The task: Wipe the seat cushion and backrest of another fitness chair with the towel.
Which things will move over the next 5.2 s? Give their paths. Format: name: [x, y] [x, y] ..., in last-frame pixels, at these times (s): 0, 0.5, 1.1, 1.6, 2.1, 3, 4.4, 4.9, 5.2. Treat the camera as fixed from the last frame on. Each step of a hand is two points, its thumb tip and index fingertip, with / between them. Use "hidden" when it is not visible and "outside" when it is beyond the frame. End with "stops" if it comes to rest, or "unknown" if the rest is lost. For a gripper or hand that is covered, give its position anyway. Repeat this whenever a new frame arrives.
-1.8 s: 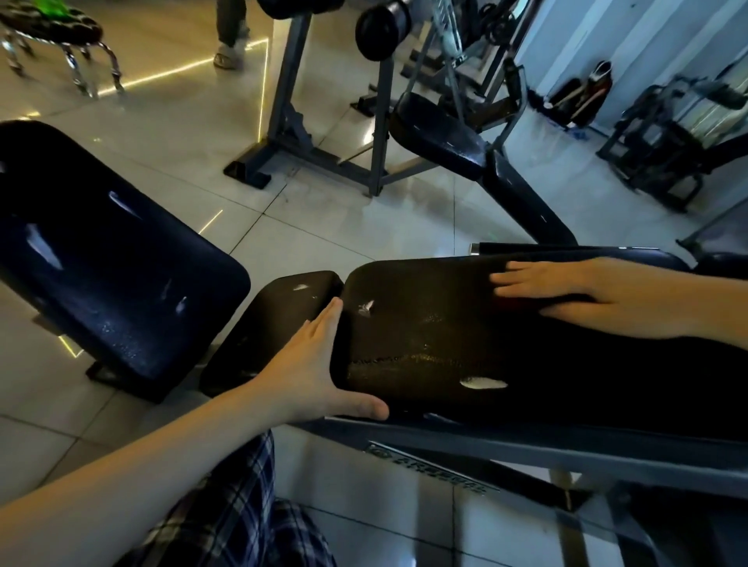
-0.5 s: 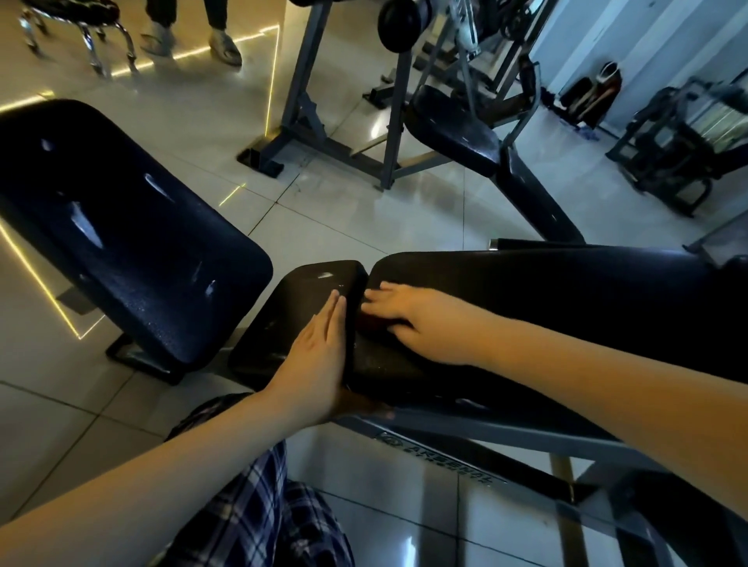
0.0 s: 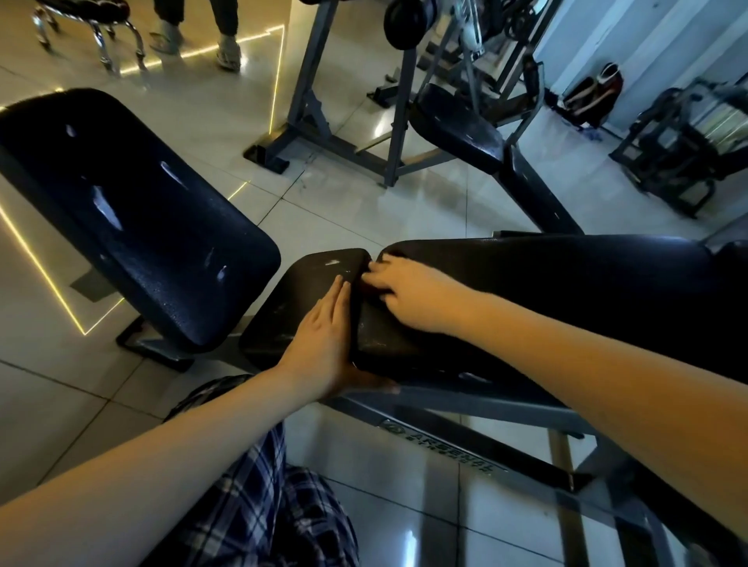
dark reddish-brown towel: [380, 292] [389, 263] [389, 335] [382, 263] [381, 302] [403, 276] hidden [470, 336] [451, 317]
left hand: [409, 399]/[351, 273] [406, 389]/[346, 269] [400, 386]/[348, 274] [397, 382]/[352, 273] [399, 385]/[352, 276] [399, 385]/[350, 275] [407, 404]/[415, 274] [394, 395]/[405, 271] [398, 394]/[406, 270]
right hand: [380, 290]/[356, 268] [388, 266]/[368, 249] [389, 348]/[347, 320] [380, 271]/[362, 253] [386, 304]/[357, 277] [410, 277]/[383, 255] unknown

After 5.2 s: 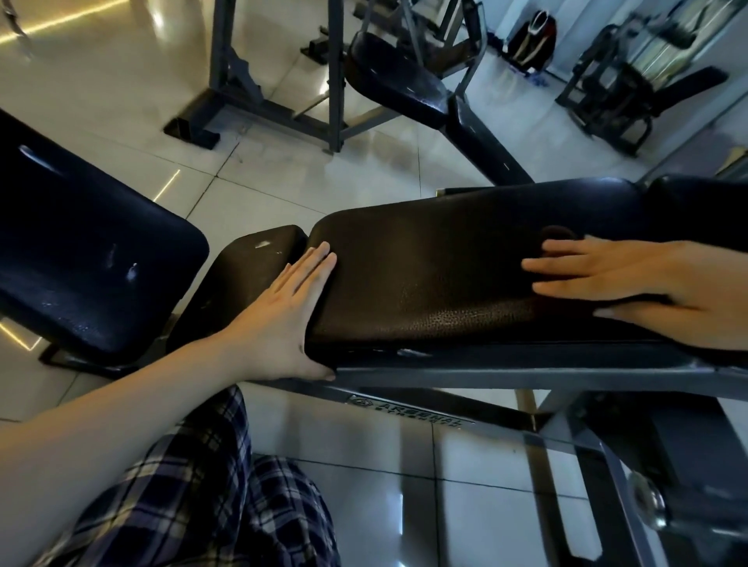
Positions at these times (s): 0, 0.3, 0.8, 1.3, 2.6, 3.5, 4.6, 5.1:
dark reddish-brown towel: [386, 292] [372, 277] [417, 303] [379, 212] [368, 265] [350, 311] [337, 243] [336, 312]
left hand: [344, 378]/[338, 245] [342, 382]/[333, 245] [356, 389]/[333, 241] [368, 372]/[332, 237] [365, 380]/[333, 237] [359, 381]/[303, 237] [357, 378]/[294, 234] [347, 378]/[299, 252]

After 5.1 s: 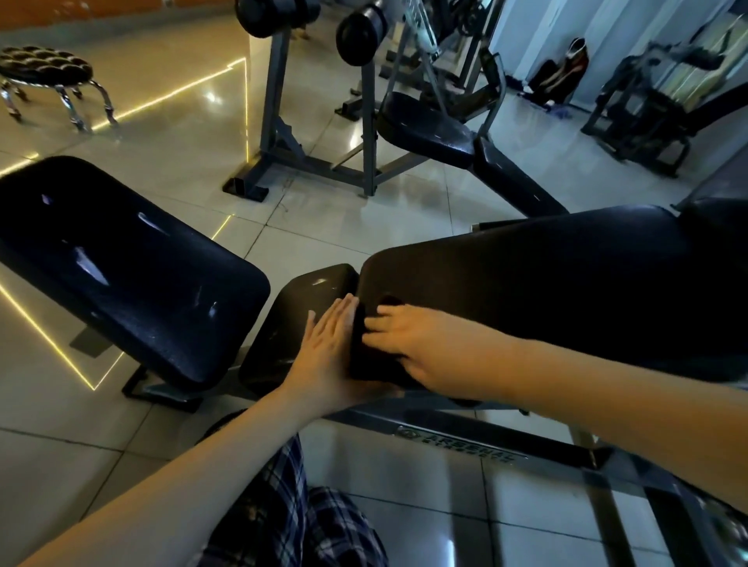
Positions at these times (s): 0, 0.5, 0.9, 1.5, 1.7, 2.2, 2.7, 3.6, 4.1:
dark reddish-brown towel: [392, 337] [365, 272] [375, 341] [554, 367] [415, 367] [555, 362] [377, 371] [376, 363] [508, 369]
left hand: [407, 395]/[354, 286] [389, 401]/[345, 288] [388, 380]/[356, 298] [385, 409]/[404, 294] [385, 406]/[402, 295] [382, 409]/[402, 295] [385, 388]/[397, 295] [384, 384]/[396, 295] [384, 408]/[400, 295]
right hand: [391, 352]/[353, 327] [366, 271]/[356, 266] [389, 380]/[351, 351] [569, 389]/[528, 377] [446, 390]/[415, 388] [579, 386]/[532, 372] [409, 397]/[377, 386] [406, 398]/[374, 393] [541, 383]/[512, 387]

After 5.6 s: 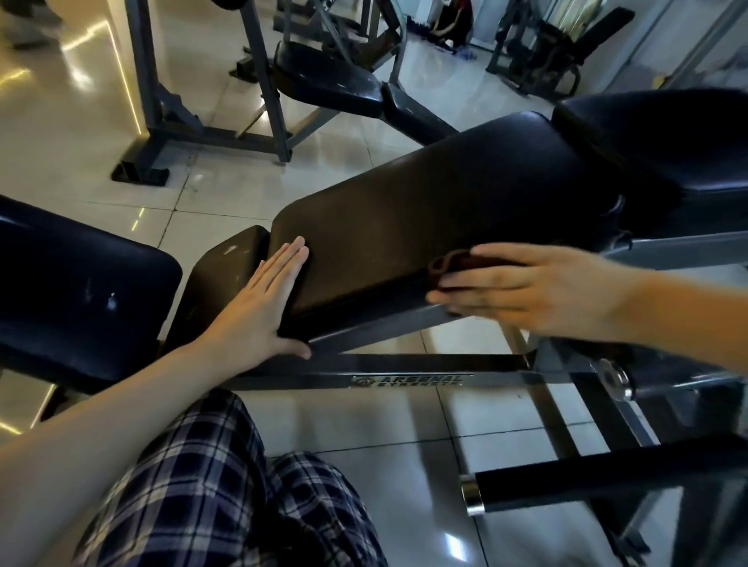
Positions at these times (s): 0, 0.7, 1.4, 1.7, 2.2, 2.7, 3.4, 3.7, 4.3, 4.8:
dark reddish-brown towel: [463, 270] [313, 315] [579, 218] [550, 177] [480, 153] [321, 189] [210, 249] [232, 262] [188, 265] [207, 269]
left hand: [317, 357]/[306, 244] [320, 351]/[310, 245] [440, 299]/[427, 192] [476, 264]/[444, 176] [472, 234]/[451, 169] [327, 288]/[293, 229] [234, 349]/[183, 316] stops
right hand: [513, 289]/[460, 300] [356, 335]/[324, 336] [559, 260]/[537, 225] [550, 175]/[533, 144] [474, 129]/[457, 129] [323, 183]/[297, 170] [202, 251]/[193, 246] [239, 269]/[206, 275] [194, 266]/[172, 272] [215, 270]/[186, 270]

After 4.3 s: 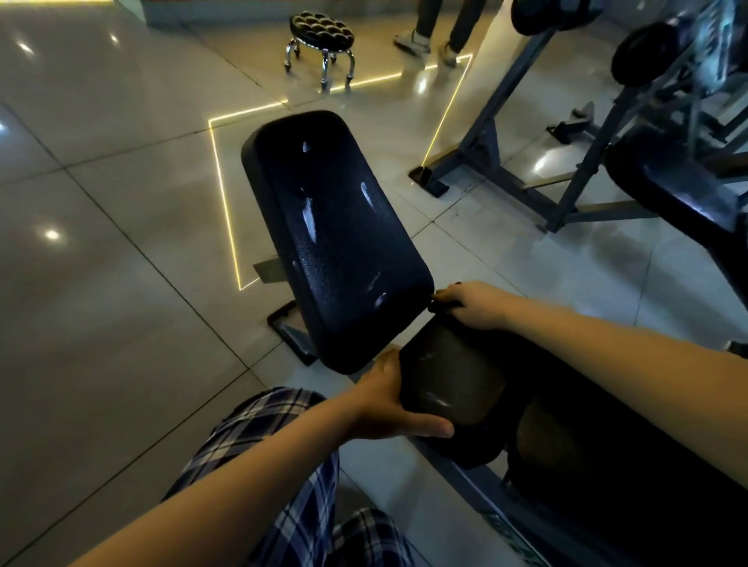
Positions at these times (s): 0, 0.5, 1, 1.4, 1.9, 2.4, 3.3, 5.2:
dark reddish-brown towel: [444, 304] [462, 324] [457, 334] [449, 324] [409, 371] [439, 310] [457, 328] [321, 121]
left hand: [447, 427]/[414, 349] [449, 432]/[412, 350] [451, 431]/[410, 358] [449, 435]/[413, 349] [397, 402]/[395, 310] [392, 405]/[397, 314] [397, 402]/[396, 312] [280, 240]/[284, 111]
right hand: [450, 310]/[427, 300] [470, 331]/[443, 310] [457, 354]/[440, 343] [450, 328]/[428, 312] [419, 375]/[396, 357] [447, 312]/[439, 309] [452, 348]/[438, 337] [311, 121]/[324, 95]

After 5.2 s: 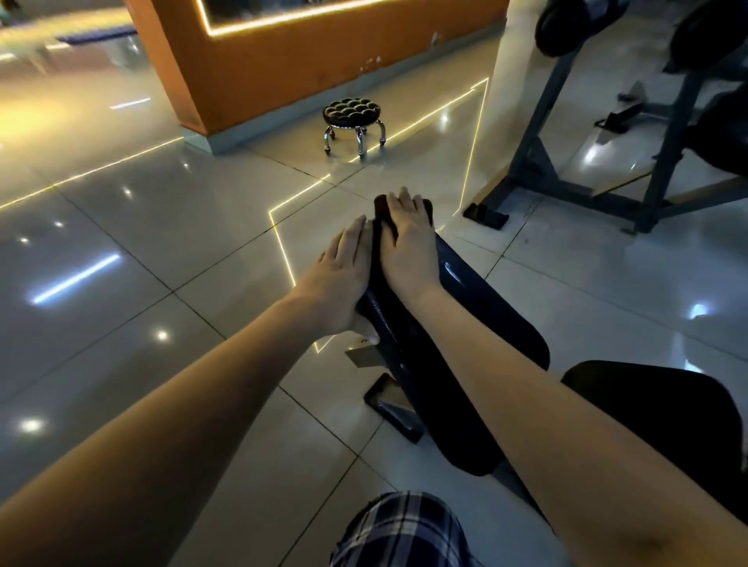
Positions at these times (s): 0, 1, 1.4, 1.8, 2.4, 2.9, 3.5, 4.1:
dark reddish-brown towel: [395, 216] [419, 324] [421, 216] [431, 342] [448, 341] [451, 243] [462, 279] [462, 305]
left hand: [383, 342]/[363, 220] [381, 339]/[369, 217] [379, 342]/[370, 217] [400, 342]/[372, 218] stops
right hand: [388, 220]/[392, 192] [398, 342]/[400, 298] [415, 217]/[423, 189] [415, 359]/[420, 312] [429, 348]/[438, 305] [447, 245]/[453, 220] [447, 284]/[453, 250] [447, 311]/[451, 273]

